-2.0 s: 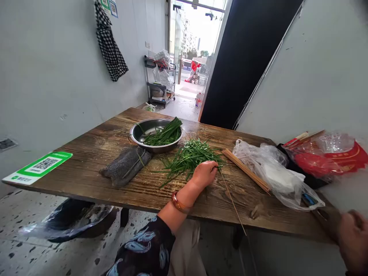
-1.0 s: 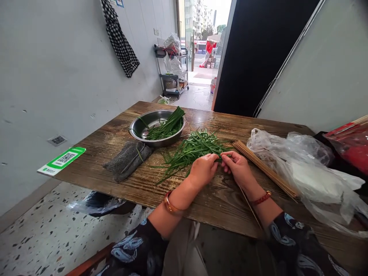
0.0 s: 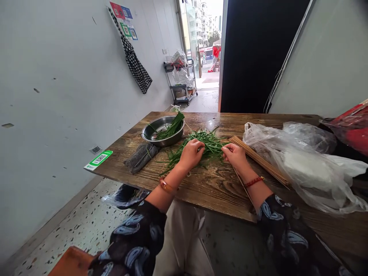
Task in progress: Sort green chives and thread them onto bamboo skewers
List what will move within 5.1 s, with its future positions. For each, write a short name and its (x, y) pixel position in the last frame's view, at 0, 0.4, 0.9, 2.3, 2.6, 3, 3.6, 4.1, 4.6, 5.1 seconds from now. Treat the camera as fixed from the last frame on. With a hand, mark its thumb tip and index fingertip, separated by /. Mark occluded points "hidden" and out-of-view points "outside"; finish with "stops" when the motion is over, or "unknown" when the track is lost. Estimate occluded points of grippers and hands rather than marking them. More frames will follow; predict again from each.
left hand: (203, 148)/(205, 148) (215, 147)/(216, 148) (208, 142)/(209, 144) (215, 149)/(219, 150) (212, 144)/(216, 138) (215, 145)/(219, 146) (215, 145)/(219, 144) (215, 145)/(219, 145) (215, 145)/(219, 146) (218, 148)/(222, 149)
right hand: (220, 148)/(222, 151) (222, 146)/(222, 149) (221, 147)/(223, 150) (221, 148)/(221, 151) (221, 146)/(221, 149) (222, 146)/(220, 147) (222, 147)/(219, 146) (221, 148)/(219, 146) (221, 147)/(221, 141) (221, 145)/(223, 146)

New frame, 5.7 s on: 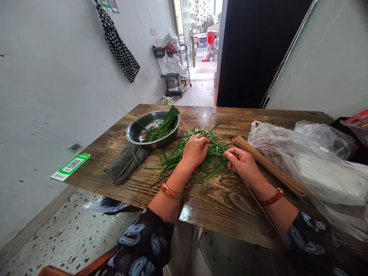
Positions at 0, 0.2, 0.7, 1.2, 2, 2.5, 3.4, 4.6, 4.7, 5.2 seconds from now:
green chive leaf: hidden hidden hidden (209, 145) (221, 150) (225, 150) (222, 149) stops
left hand: (208, 144)/(210, 145) (208, 147)/(208, 147) (209, 149)/(208, 149) (209, 143)/(211, 144) (216, 151)/(220, 150) (224, 153)/(226, 156) (220, 146)/(222, 150) (221, 150)/(221, 150) stops
right hand: (224, 152)/(224, 156) (223, 153)/(223, 157) (224, 153)/(223, 157) (225, 151)/(224, 156) (229, 149)/(225, 148) (227, 151)/(223, 149) stops

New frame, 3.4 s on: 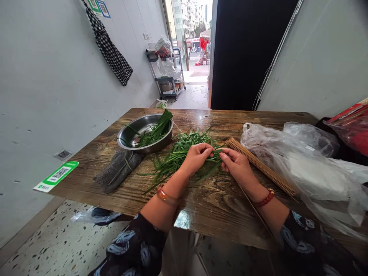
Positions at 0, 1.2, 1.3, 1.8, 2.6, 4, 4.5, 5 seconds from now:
green chive leaf: (216, 152) (215, 152) (215, 152) (215, 153) (216, 153) (213, 161) hidden hidden
left hand: (213, 149)/(215, 152) (214, 153)/(214, 153) (214, 152)/(214, 153) (214, 153)/(215, 153) (216, 154)/(216, 155) (198, 147)/(199, 146) (199, 150)/(198, 151) (201, 150)/(202, 152)

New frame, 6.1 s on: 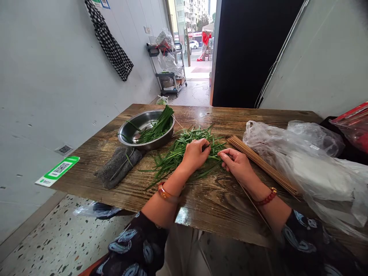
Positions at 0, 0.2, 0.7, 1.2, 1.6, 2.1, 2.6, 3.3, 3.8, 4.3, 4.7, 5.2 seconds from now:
green chive leaf: (209, 149) (210, 149) (214, 146) (217, 154) (218, 152) stops
left hand: (208, 149)/(208, 151) (208, 150)/(209, 151) (211, 151)/(212, 147) (205, 144)/(208, 137) (215, 152)/(215, 153) stops
right hand: (219, 153)/(218, 156) (219, 154)/(218, 156) (219, 154)/(217, 151) (221, 151)/(220, 151) (223, 150)/(221, 150) (222, 151)/(219, 147) (221, 152)/(218, 146) (219, 155)/(219, 142) (219, 154)/(217, 146) stops

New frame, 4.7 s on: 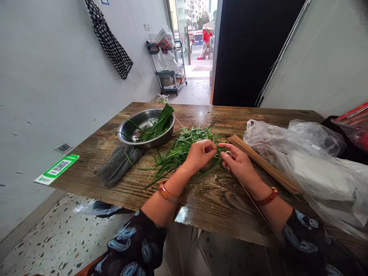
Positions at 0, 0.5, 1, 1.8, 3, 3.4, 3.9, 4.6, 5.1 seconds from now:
left hand: (215, 152)/(216, 153) (214, 151)/(215, 153) (216, 151)/(216, 153) (220, 153)/(223, 156) (218, 152)/(220, 152) (214, 144)/(214, 146) (209, 147)/(210, 148) (208, 149)/(212, 145) (215, 149)/(215, 149)
right hand: (220, 153)/(217, 146) (220, 153)/(217, 146) (221, 153)/(217, 147) (225, 148)/(223, 151) (220, 151)/(221, 154) (222, 149)/(223, 152) (221, 152)/(222, 155) (222, 150)/(221, 152) (221, 153)/(215, 151)

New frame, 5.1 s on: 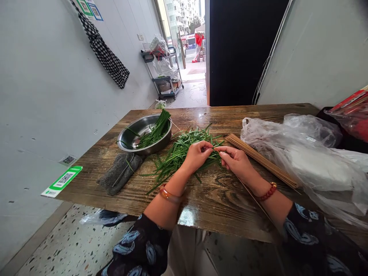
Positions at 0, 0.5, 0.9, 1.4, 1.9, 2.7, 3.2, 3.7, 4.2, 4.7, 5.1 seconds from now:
green chive leaf: hidden hidden hidden hidden hidden hidden hidden (206, 145) (212, 147) (216, 152) (217, 153)
left hand: (212, 150)/(213, 150) (212, 148)/(212, 150) (212, 150)/(213, 151) (215, 153)/(217, 155) (208, 149)/(213, 146) (205, 147)/(207, 144) (216, 156)/(213, 152) (207, 146)/(206, 145) (204, 150)/(211, 145) (216, 156)/(218, 158) (216, 151)/(215, 154)

